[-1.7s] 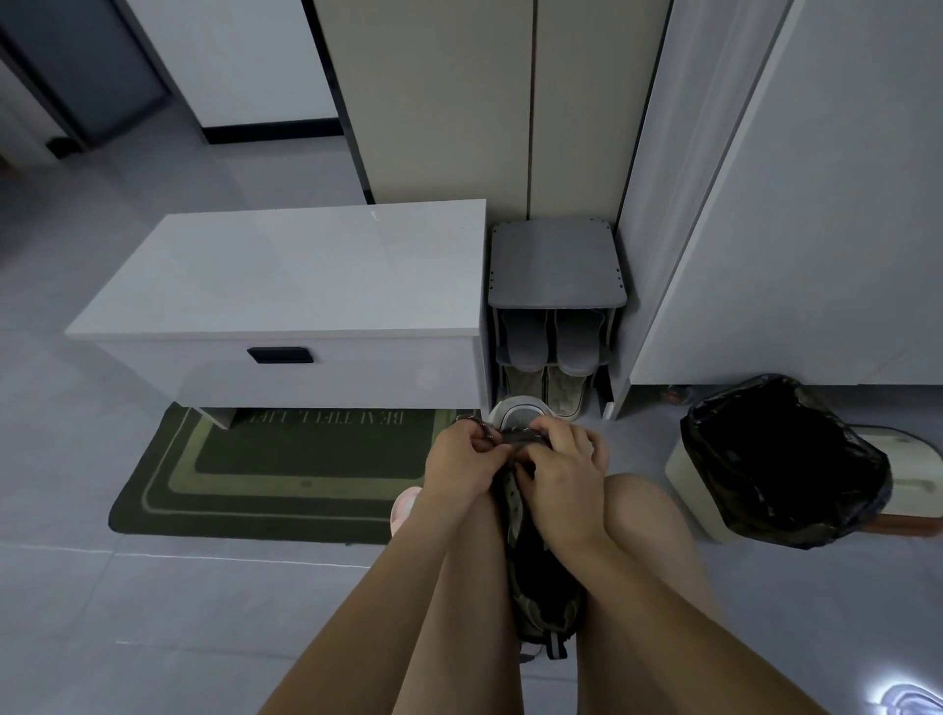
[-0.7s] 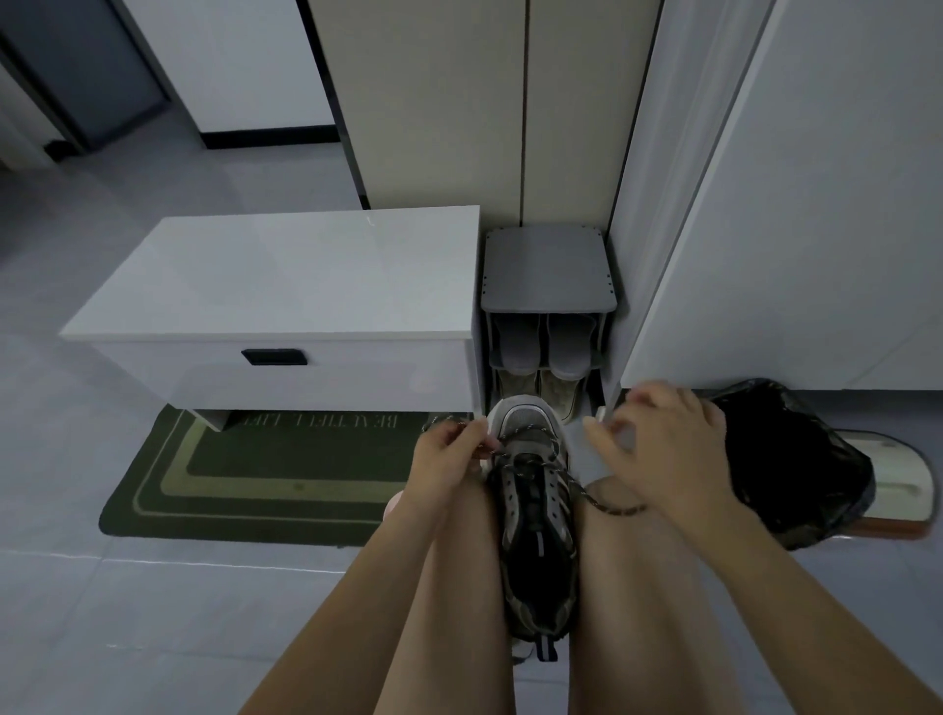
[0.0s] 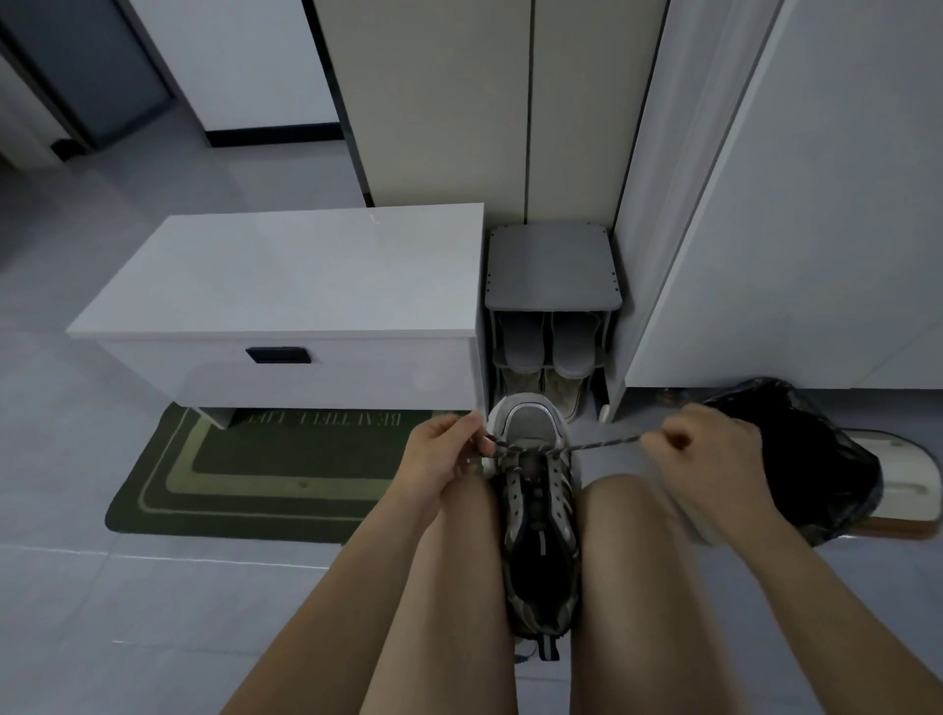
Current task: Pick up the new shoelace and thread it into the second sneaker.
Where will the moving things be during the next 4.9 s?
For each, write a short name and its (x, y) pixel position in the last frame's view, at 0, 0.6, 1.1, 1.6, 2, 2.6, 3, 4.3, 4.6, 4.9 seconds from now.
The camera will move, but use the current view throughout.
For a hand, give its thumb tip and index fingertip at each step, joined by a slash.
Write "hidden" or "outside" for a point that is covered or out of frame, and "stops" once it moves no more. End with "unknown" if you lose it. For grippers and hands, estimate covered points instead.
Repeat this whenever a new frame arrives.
dark speckled shoelace: (567, 448) (515, 443) (571, 467) (557, 460) (529, 459) (541, 462) (571, 435) (558, 461) (564, 457) (562, 455)
left hand: (482, 411)/(488, 436) (471, 419)/(486, 425) (502, 427)/(504, 447) (521, 471)/(511, 475) (499, 463)/(496, 475) (480, 466)/(472, 471) (570, 475)/(576, 469) (562, 466)/(540, 496) (547, 475)/(544, 461) (552, 472)/(550, 453)
right hand: (651, 432)/(681, 462) (533, 479)/(546, 478) (581, 472)/(597, 474) (613, 468)/(622, 477) (542, 456)/(565, 456) (602, 464)/(609, 480) (621, 397)/(610, 430) (564, 485)/(554, 481) (578, 464)/(574, 458) (572, 456)/(568, 454)

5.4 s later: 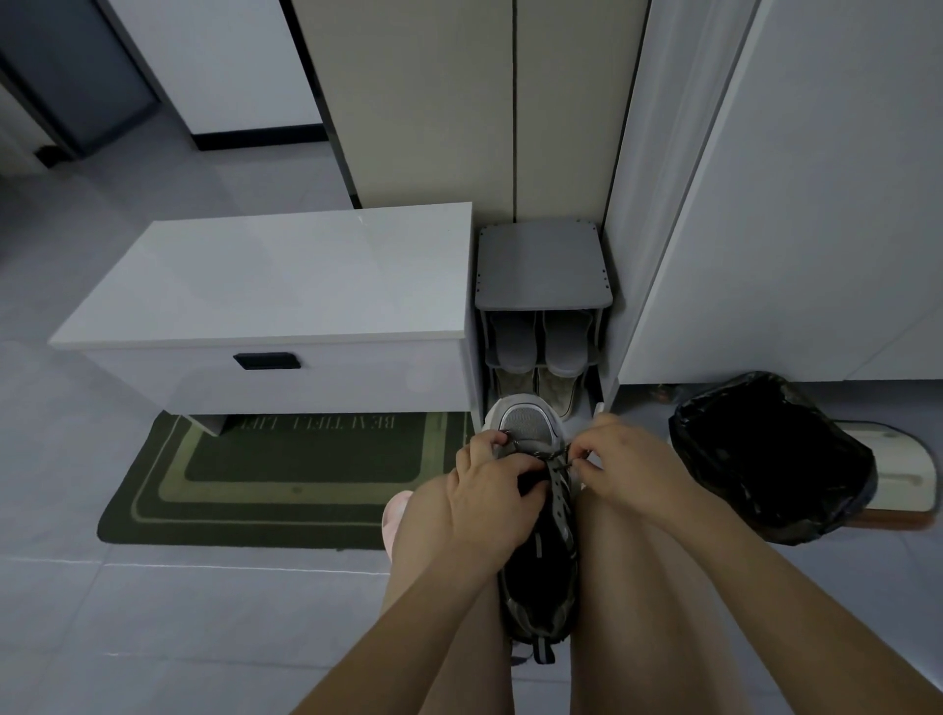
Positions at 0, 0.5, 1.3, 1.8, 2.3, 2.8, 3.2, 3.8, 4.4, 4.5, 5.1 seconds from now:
dark speckled shoelace: (557, 458) (549, 466) (521, 463) (530, 458) (481, 478) (522, 462) (481, 480) (480, 480) (492, 458) (491, 442) (477, 381)
left hand: (549, 476)/(545, 454) (535, 469)/(540, 462) (442, 464)/(433, 441) (481, 452)/(469, 458) (363, 504)/(359, 530) (500, 470)/(506, 468) (410, 507)/(419, 512) (405, 505)/(414, 506) (492, 442)/(494, 440) (482, 425)/(486, 428) (429, 443)/(441, 436)
right hand: (571, 454)/(567, 460) (536, 473)/(557, 458) (570, 469)/(574, 470) (533, 503)/(567, 420) (567, 452)/(567, 430) (544, 448)/(555, 447) (513, 484)/(545, 472) (535, 479)/(549, 468) (502, 452)/(508, 445) (501, 433)/(511, 441) (456, 321)/(455, 329)

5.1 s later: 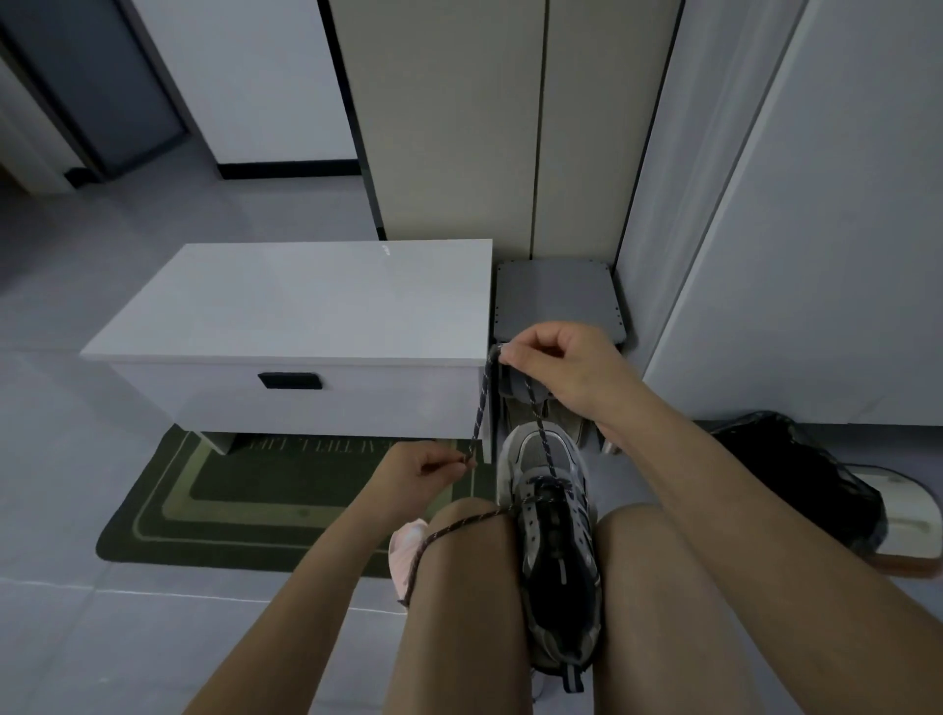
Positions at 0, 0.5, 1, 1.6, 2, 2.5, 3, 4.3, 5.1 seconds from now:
dark speckled shoelace: (513, 405) (499, 467) (507, 444) (511, 466) (536, 467) (591, 509) (530, 478) (599, 484) (567, 496)
left hand: (460, 464)/(471, 458) (502, 534)/(502, 528) (522, 480)/(521, 481) (536, 485)/(519, 493) (566, 533)/(527, 481) (553, 524)/(522, 494) (548, 522)/(524, 498) (653, 525)/(656, 517) (598, 532)/(587, 552)
right hand: (501, 348)/(499, 355) (523, 435)/(524, 447) (540, 497)/(542, 498) (538, 498)/(544, 497) (581, 491)/(583, 505) (717, 528)/(727, 550) (537, 487)/(543, 487) (696, 438)/(684, 445) (603, 540)/(592, 537)

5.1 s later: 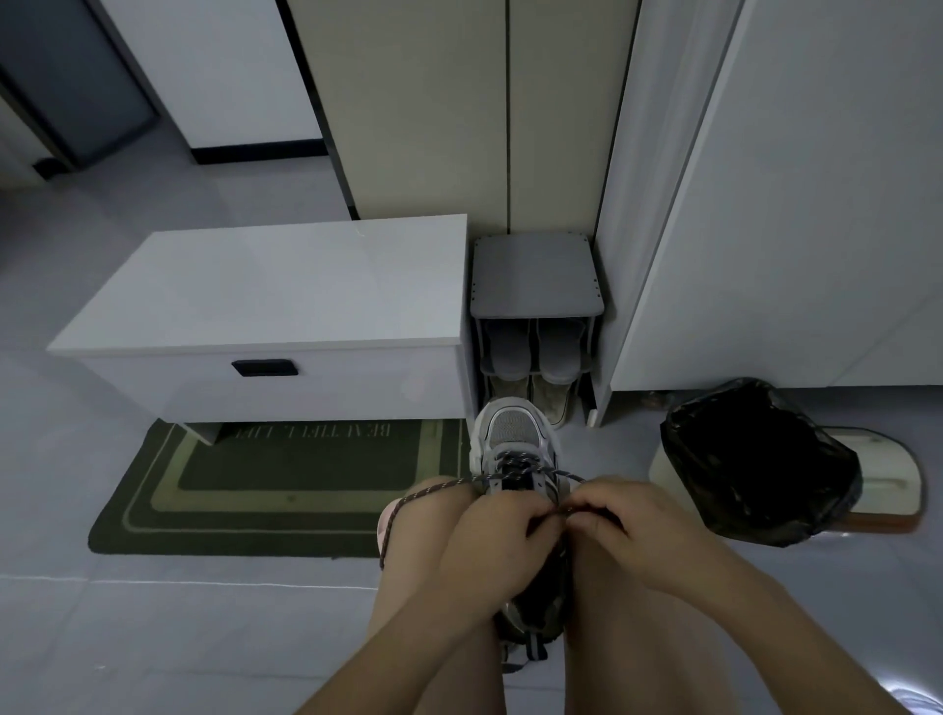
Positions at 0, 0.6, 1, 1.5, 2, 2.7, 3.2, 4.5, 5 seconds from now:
dark speckled shoelace: (530, 470) (534, 464) (528, 465) (491, 473) (485, 480) (506, 475) (506, 472) (474, 386) (474, 461)
left hand: (560, 504)/(550, 525) (531, 491)/(536, 479) (524, 485)/(530, 476) (401, 463)/(405, 467) (405, 492)/(395, 458) (463, 498)/(465, 511) (474, 477)/(471, 468) (424, 473)/(429, 470) (454, 492)/(452, 492)
right hand: (564, 512)/(557, 509) (552, 461)/(550, 465) (524, 474)/(544, 468) (539, 488)/(556, 467) (541, 474)/(553, 477) (530, 485)/(546, 479) (537, 473)/(543, 474) (497, 305)/(491, 319) (481, 411)/(477, 424)

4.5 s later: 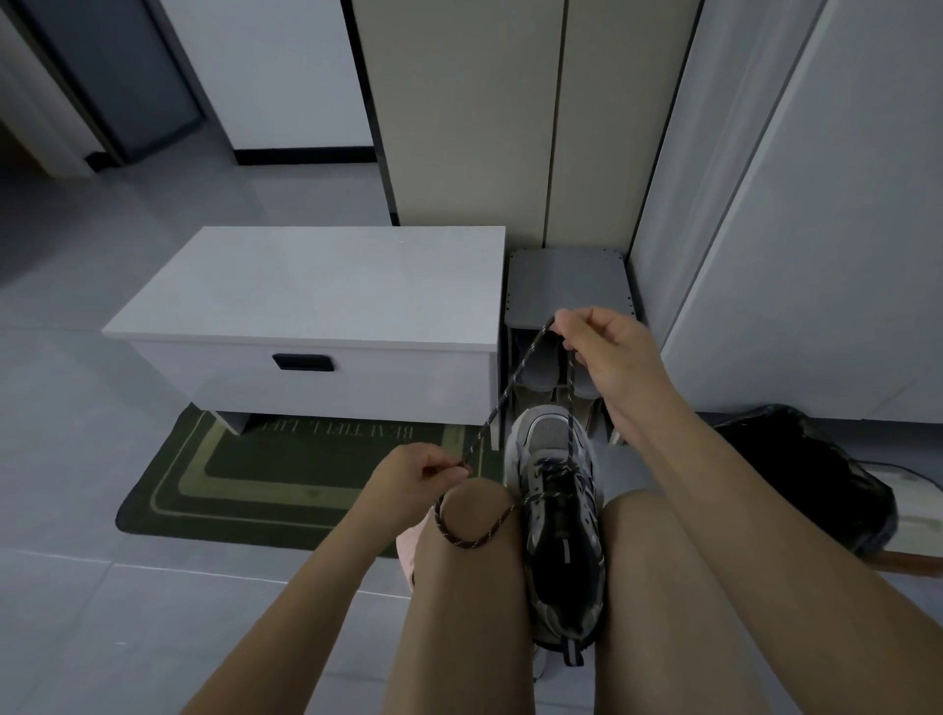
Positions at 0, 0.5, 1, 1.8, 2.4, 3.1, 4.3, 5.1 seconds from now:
dark speckled shoelace: (523, 391) (518, 464) (528, 465) (532, 469) (562, 476) (547, 472) (567, 475) (581, 475)
left hand: (466, 473)/(471, 471) (497, 493)/(495, 493) (526, 469)/(518, 460) (510, 450)/(502, 456) (496, 447)/(489, 459) (506, 454)/(502, 473) (531, 488)/(536, 492) (569, 515)/(532, 483)
right hand: (554, 313)/(548, 326) (528, 415)/(523, 427) (550, 480)/(549, 479) (552, 488)/(552, 485) (665, 492)/(681, 495) (609, 482)/(615, 491) (631, 489)/(636, 492) (623, 482)/(643, 496)

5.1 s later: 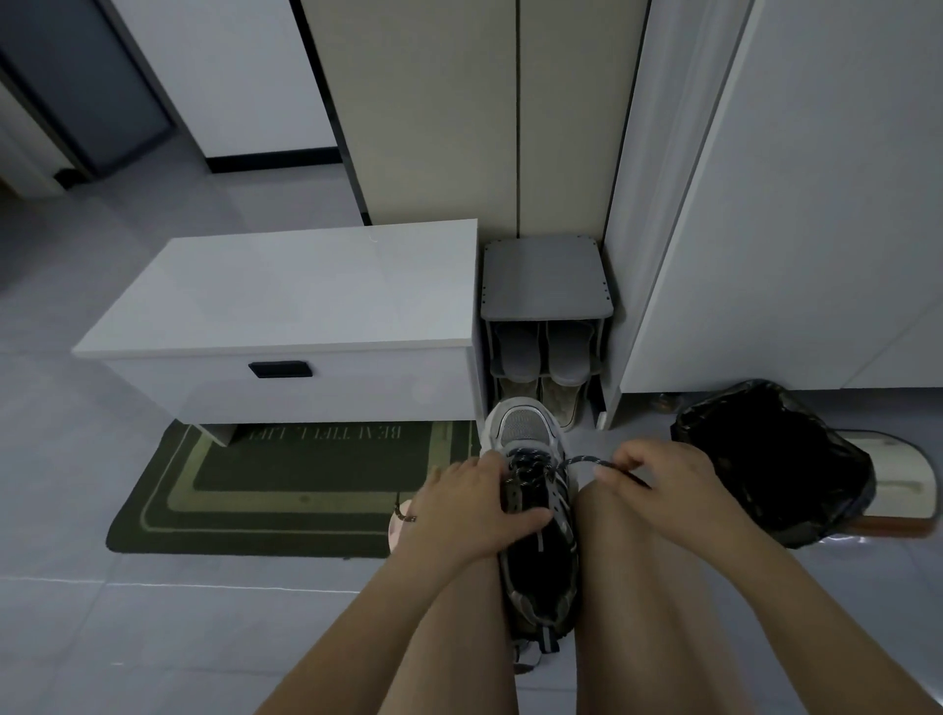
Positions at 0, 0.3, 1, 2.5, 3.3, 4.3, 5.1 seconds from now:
dark speckled shoelace: (553, 464) (533, 469) (546, 469) (553, 466) (554, 460) (504, 478) (544, 464)
left hand: (544, 504)/(507, 475) (504, 496)/(502, 469) (503, 469)/(500, 474) (514, 486)/(513, 478) (541, 500)/(544, 486) (382, 512)/(382, 528) (539, 487)/(542, 485)
right hand: (592, 468)/(614, 480) (553, 493)/(599, 501) (592, 482)/(610, 481) (577, 490)/(569, 492) (552, 482)/(554, 488) (575, 498)/(588, 492) (550, 513)/(578, 473)

